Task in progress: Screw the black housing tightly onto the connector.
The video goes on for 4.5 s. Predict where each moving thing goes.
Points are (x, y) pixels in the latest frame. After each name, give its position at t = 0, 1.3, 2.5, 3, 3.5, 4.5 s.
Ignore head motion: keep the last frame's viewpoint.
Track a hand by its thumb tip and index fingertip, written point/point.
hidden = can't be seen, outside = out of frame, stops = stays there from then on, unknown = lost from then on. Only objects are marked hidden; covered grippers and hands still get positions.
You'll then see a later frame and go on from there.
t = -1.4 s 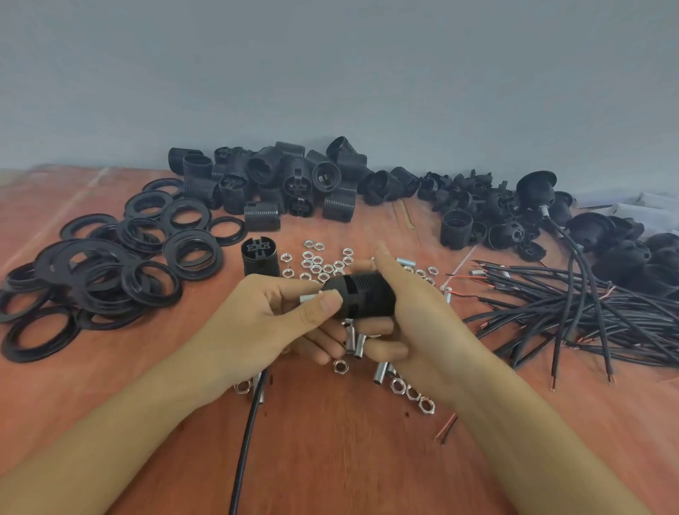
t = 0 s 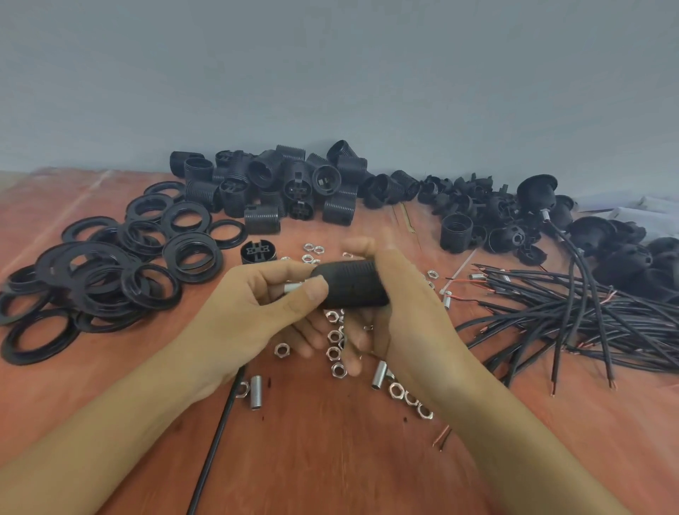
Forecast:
black threaded socket housing: (361, 285) (193, 193) (350, 276) (344, 299) (354, 297) (347, 280)
black socket cap with attached cable: (321, 286) (166, 231) (315, 286) (303, 300) (313, 296) (305, 284)
black plastic shade ring: (193, 256) hidden (377, 262) (372, 294) (386, 300) (380, 281)
left hand: (332, 287)/(340, 285) (181, 222)/(239, 228) (340, 293)/(330, 268) (329, 300)/(331, 293) (344, 322)/(343, 273) (339, 311)/(334, 252)
right hand: (367, 232)/(329, 250) (227, 238)/(213, 229) (370, 269)/(378, 283) (365, 331)/(365, 260) (386, 285)/(367, 265) (371, 270)/(346, 271)

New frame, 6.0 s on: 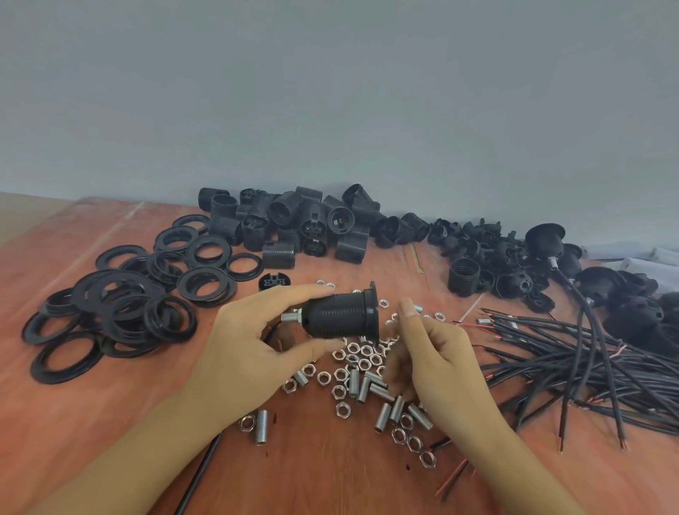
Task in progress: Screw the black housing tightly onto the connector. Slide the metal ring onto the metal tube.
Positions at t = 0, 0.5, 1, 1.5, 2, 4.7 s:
black threaded socket housing: (346, 314) (331, 300) (389, 278) (593, 229) (590, 267) (590, 267)
black socket cap with attached cable: (311, 316) (300, 305) (364, 296) (590, 259) (580, 281) (580, 281)
black plastic shade ring: (372, 312) (354, 297) (408, 267) (596, 218) (595, 256) (595, 256)
left hand: (341, 347)/(332, 294) (329, 329)/(320, 275) (314, 319)/(326, 278) (317, 318)/(326, 304) (327, 326)/(334, 322) (327, 329)/(324, 321)
right hand: (400, 301)/(365, 345) (403, 288)/(397, 374) (386, 275)/(372, 263) (573, 225)/(605, 230) (429, 276)/(424, 263) (361, 315)/(371, 328)

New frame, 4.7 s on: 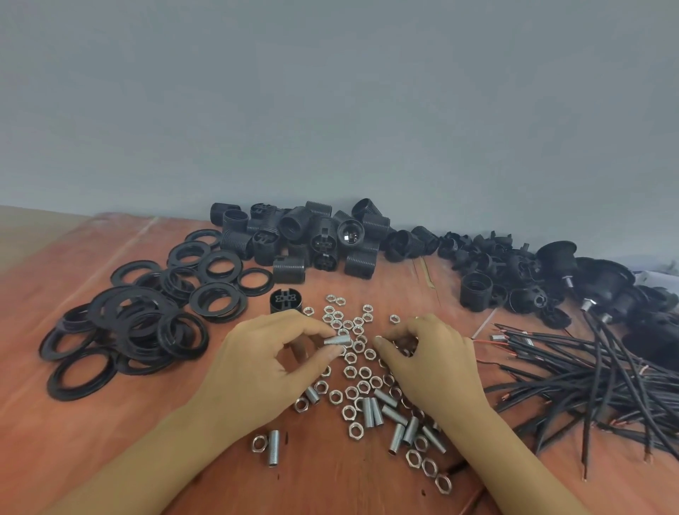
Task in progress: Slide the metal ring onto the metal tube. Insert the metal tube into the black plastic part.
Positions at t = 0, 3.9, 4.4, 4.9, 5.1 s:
threaded metal tube: (337, 340) hidden hidden (342, 344) (343, 354)
right hand: (372, 332)/(382, 345) (499, 312)/(500, 265) (482, 266)/(504, 240) (370, 379)/(364, 331) (370, 392)/(366, 330)

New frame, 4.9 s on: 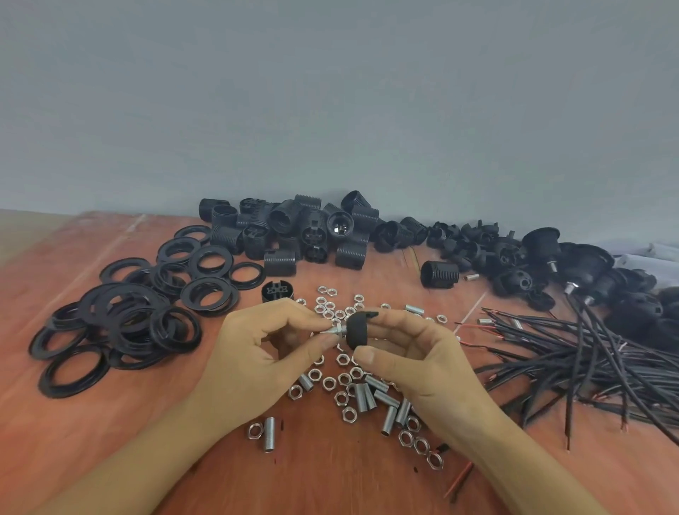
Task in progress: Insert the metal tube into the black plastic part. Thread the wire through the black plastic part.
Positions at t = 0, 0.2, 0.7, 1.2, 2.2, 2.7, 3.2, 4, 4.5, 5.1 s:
threaded metal tube: (334, 330) (335, 340) (333, 344) (337, 334) (341, 352) (334, 345) (338, 354) (329, 329) (323, 321) (342, 361)
metal hex nut: (343, 330) (342, 339) (341, 344) (343, 334) (349, 352) (341, 343) (345, 355) (334, 329) (328, 321) (346, 363)
black pronged socket cap: (359, 329) (358, 341) (356, 348) (361, 336) (364, 353) (356, 339) (357, 360) (348, 330) (344, 321) (360, 372)
black two-core cable: hidden hidden hidden hidden hidden hidden hidden (554, 349) (556, 346) (482, 370)
left hand: (335, 340)/(334, 333) (344, 339)/(337, 335) (337, 345)/(341, 334) (342, 342)/(334, 333) (343, 360)/(345, 351) (340, 355)/(338, 341) (343, 357)/(342, 348) (336, 338)/(331, 328) (324, 329)/(326, 321) (345, 362)/(355, 341)
right hand: (361, 363)/(355, 317) (362, 375)/(357, 317) (360, 340)/(347, 358) (368, 329)/(368, 307) (376, 319)/(353, 320) (347, 366)/(364, 299) (358, 339)/(367, 385) (487, 332)/(488, 324) (472, 315)/(474, 311) (377, 341)/(360, 335)

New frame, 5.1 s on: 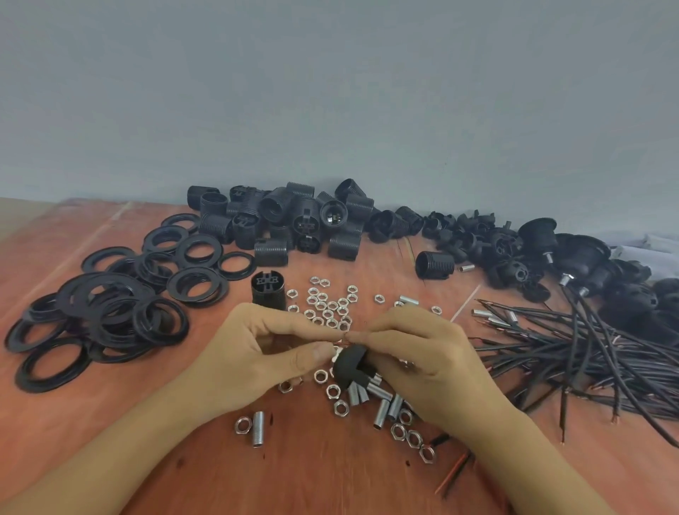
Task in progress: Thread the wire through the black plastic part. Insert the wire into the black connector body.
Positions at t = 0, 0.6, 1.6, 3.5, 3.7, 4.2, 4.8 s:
threaded metal tube: (333, 354) (265, 270) (292, 291) hidden hidden (303, 377) hidden
metal hex nut: (337, 356) hidden hidden hidden hidden (306, 370) hidden
black pronged socket cap: (351, 365) (287, 260) (312, 285) (346, 352) (346, 349) (319, 355) (287, 344)
black two-core cable: (477, 363) hidden (449, 279) (290, 430) (284, 435) (260, 447) (189, 454)
left hand: (336, 355)/(346, 333) (265, 278)/(288, 260) (293, 303)/(307, 284) (341, 375)/(352, 346) (346, 369)/(351, 348) (321, 346)/(325, 352) (337, 341)/(319, 357)
right hand: (370, 333)/(352, 327) (441, 252)/(431, 250) (442, 258)/(400, 277) (391, 283)/(367, 309) (362, 304)/(351, 337) (338, 321)/(347, 347) (359, 308)/(367, 343)

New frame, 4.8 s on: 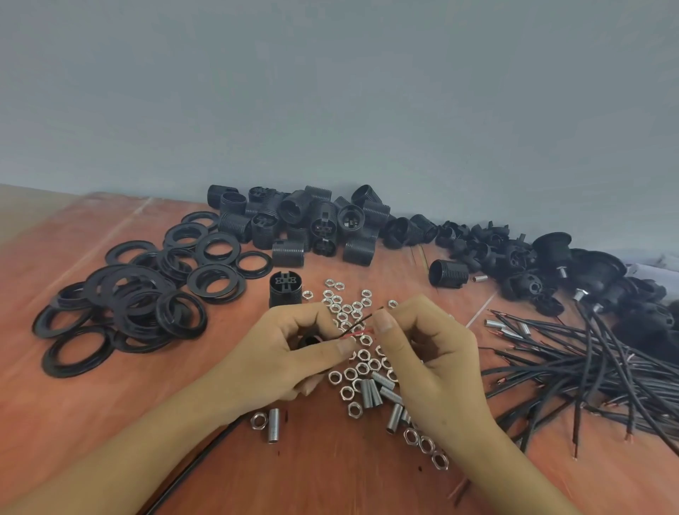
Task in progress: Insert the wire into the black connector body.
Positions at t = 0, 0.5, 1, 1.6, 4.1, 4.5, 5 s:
black pronged socket cap: (308, 343) (261, 307) (252, 309) (261, 311) (285, 331) stops
black two-core cable: (212, 445) (218, 426) (210, 437) (208, 440) (204, 456) stops
black threaded socket housing: (287, 254) (287, 254) (283, 253) (394, 290) (357, 327) stops
left hand: (357, 343)/(339, 357) (314, 292)/(302, 315) (301, 286)/(305, 293) (312, 289)/(318, 286) (330, 309)/(327, 315) stops
right hand: (380, 311)/(385, 347) (329, 244)/(322, 229) (281, 258)/(272, 228) (400, 268)/(381, 282) (359, 297)/(328, 309) (360, 295)/(328, 308) (362, 294)/(333, 305)

